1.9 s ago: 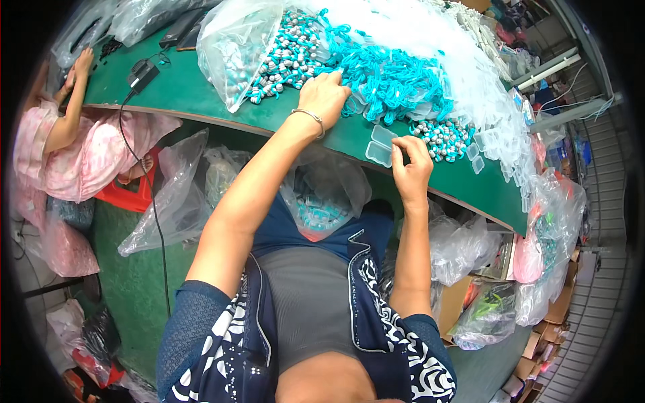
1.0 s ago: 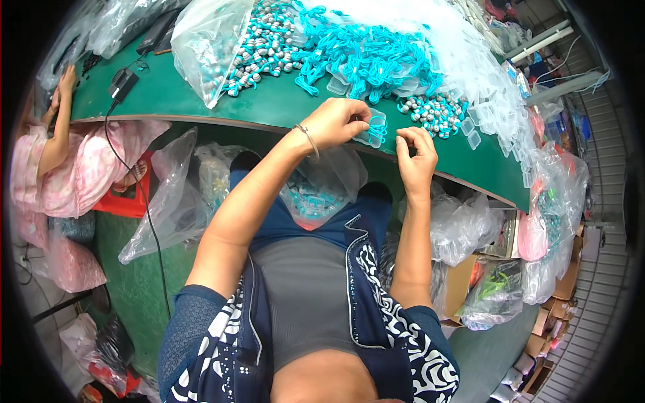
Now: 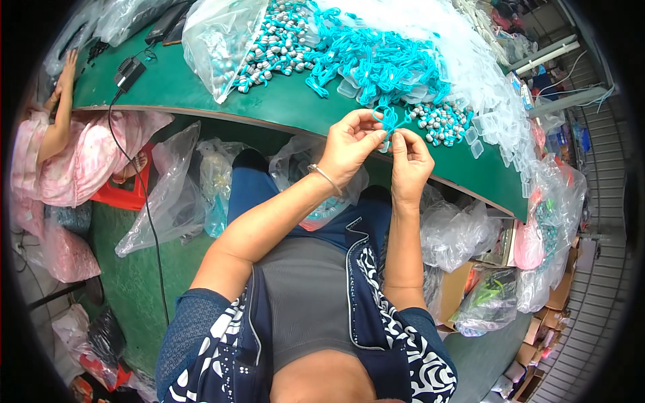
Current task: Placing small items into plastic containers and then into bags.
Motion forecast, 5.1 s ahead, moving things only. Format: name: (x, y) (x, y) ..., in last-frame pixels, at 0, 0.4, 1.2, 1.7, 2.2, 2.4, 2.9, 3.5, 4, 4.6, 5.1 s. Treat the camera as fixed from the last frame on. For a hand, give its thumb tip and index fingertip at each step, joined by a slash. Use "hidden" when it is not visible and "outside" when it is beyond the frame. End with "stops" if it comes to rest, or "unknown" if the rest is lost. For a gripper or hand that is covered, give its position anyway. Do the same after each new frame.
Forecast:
turquoise cord bundle: (390, 122) (383, 121) (376, 123) (374, 116) (381, 125) (380, 127) (377, 127) (378, 127) (376, 135) stops
left hand: (383, 132)/(380, 115) (377, 129)/(376, 114) (375, 134)/(374, 106) (377, 127)/(373, 108) (376, 131)/(374, 112) (379, 134)/(377, 114) (382, 135)/(380, 118) (363, 128)/(371, 112) (372, 145)/(378, 127) (371, 133)/(372, 127) (372, 137)/(374, 124)
right hand: (394, 135)/(394, 130) (388, 140)/(393, 129) (390, 133)/(389, 131) (395, 129)/(397, 116) (383, 133)/(383, 126) (385, 136)/(384, 126) (385, 141)/(384, 126) (388, 135)/(386, 125) (382, 141)/(385, 135) (381, 137)/(385, 133) (393, 136)/(391, 130)

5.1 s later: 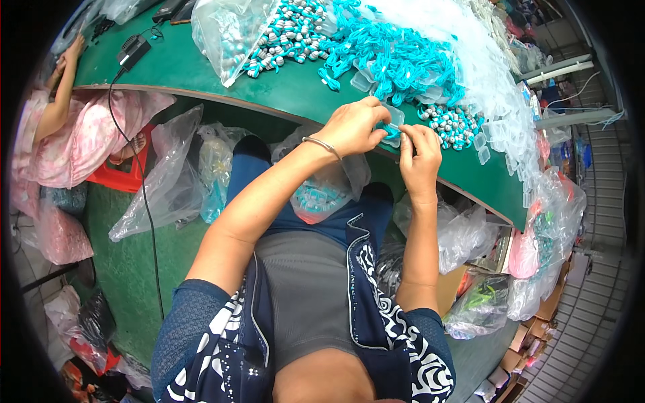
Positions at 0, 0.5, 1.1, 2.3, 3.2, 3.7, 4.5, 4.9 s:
grey and turquoise earplug: hidden (417, 143) (417, 140) (416, 140) (395, 137) (393, 137) hidden hidden
grey and turquoise earplug: hidden hidden (265, 54) (314, 103) (386, 134) (382, 133) hidden hidden
left hand: (382, 133)/(385, 121) (367, 127)/(374, 112) (273, 69)/(274, 62) (304, 104)/(308, 93) (379, 135)/(384, 131) (378, 139)/(384, 129) (378, 143)/(386, 122) (378, 144)/(386, 121)
right hand: (403, 135)/(402, 128) (424, 147)/(426, 139) (419, 143)/(422, 139) (416, 147)/(420, 141) (396, 143)/(398, 137) (394, 141)/(397, 136) (401, 138)/(399, 129) (398, 119)/(401, 109)

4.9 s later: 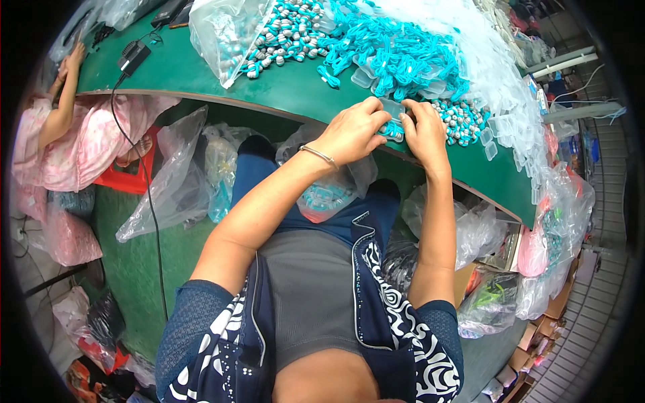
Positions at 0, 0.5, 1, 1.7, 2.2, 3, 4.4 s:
small clear hinged plastic case: (394, 121) (392, 129) (390, 133) (393, 134) (393, 134) (392, 133) (387, 134)
right hand: (402, 115)/(405, 105) (409, 134)/(411, 125) (401, 146)/(403, 133) (400, 146)/(404, 132) (405, 148)/(408, 135) (394, 146)/(403, 125) (385, 138)/(390, 127)

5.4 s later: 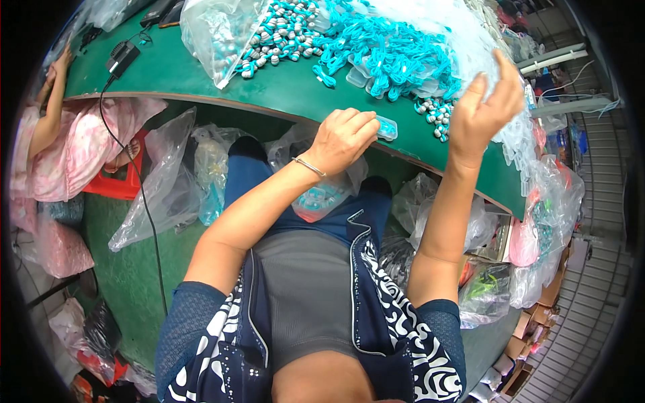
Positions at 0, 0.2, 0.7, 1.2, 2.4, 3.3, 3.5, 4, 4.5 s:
small clear hinged plastic case: (384, 128) (381, 131) (385, 132) (340, 170) (320, 177) hidden hidden (321, 180) (320, 175)
turquoise cord bundle: (384, 128) (384, 129) (385, 132) (340, 170) hidden hidden hidden hidden (320, 177)
left hand: (372, 138)/(377, 124) (372, 145)/(375, 132) (374, 140)/(382, 119) (328, 167)/(334, 154) (312, 173)/(314, 167) (339, 166)/(341, 160) (333, 165)/(336, 160) (316, 174)/(320, 167) (312, 175)/(317, 167)
right hand: (477, 77)/(493, 53) (417, 91)/(426, 66) (410, 117)/(408, 106) (393, 124)/(391, 119) (332, 182)/(329, 173) (339, 161)/(341, 153) (339, 170)/(343, 162) (334, 175)/(329, 165) (358, 166)/(358, 152)

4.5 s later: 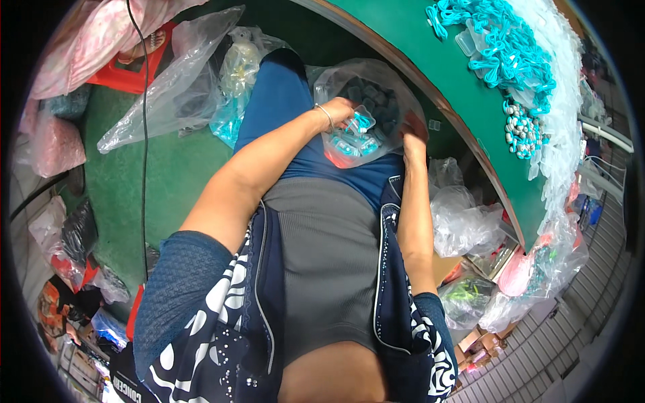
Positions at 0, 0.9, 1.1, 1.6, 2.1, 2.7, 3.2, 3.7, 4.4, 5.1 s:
small clear hinged plastic case: (361, 120) (359, 119) (359, 119) (362, 121) (406, 136) (471, 95) (471, 92) (475, 97) (476, 94) (499, 108)
turquoise cord bundle: (360, 122) (358, 120) (358, 120) (361, 121) (409, 135) (477, 96) (482, 95) (505, 99) (534, 118) (554, 118)
grey and turquoise earplug: hidden hidden hidden hidden (427, 147) (476, 110) (460, 98) hidden hidden (495, 124)
grey and turquoise earplug: hidden hidden hidden hidden (395, 147) hidden hidden hidden (467, 102) (487, 114)
left hand: (353, 117)/(360, 110) (351, 116)/(359, 107) (352, 116)/(360, 108) (357, 118)/(364, 112) (400, 124)/(411, 120) (469, 82)/(469, 68) (462, 105)/(478, 70) (463, 107)/(483, 62) (462, 91)/(475, 71) (497, 102)/(510, 83)
right hand: (403, 127)/(407, 112) (387, 122)/(387, 117) (388, 122)/(389, 118) (388, 120)/(389, 116) (431, 153)/(434, 136) (481, 116)/(488, 108) (472, 100)/(479, 94) (498, 94)/(501, 92) (525, 121)/(526, 114) (545, 123)/(542, 110)

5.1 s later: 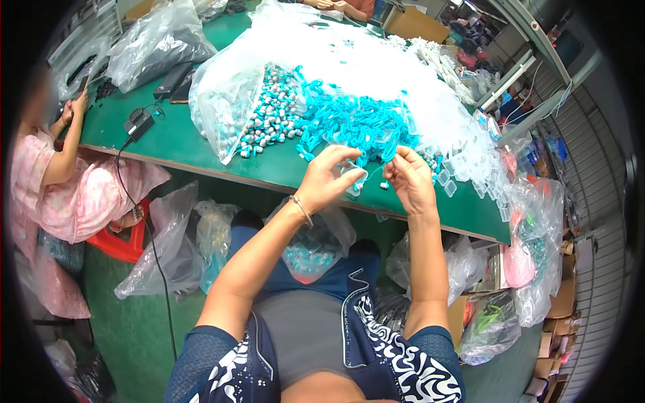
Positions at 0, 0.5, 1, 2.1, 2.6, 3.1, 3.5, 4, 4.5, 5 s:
turquoise cord bundle: (390, 149) (378, 182) (373, 198) (405, 191) (414, 194) (419, 198) stops
turquoise cord bundle: hidden hidden hidden hidden hidden hidden hidden (355, 162) (359, 170) (356, 181)
left hand: (358, 174)/(359, 155) (368, 186)/(373, 183) (367, 203)/(371, 187) (339, 193)/(342, 180) (343, 198)/(343, 188) (354, 195)/(351, 186) (359, 187)/(357, 183) (344, 182)/(347, 179) (345, 188)/(356, 183) (344, 187)/(355, 181)
right hand: (396, 155)/(392, 149) (382, 186)/(383, 161) (378, 199)/(379, 189) (410, 191)/(414, 186) (407, 195)/(412, 189) (378, 189)/(381, 184) (373, 188)/(375, 184) (374, 190)/(376, 183) (374, 188)/(376, 181) (360, 193)/(361, 184)

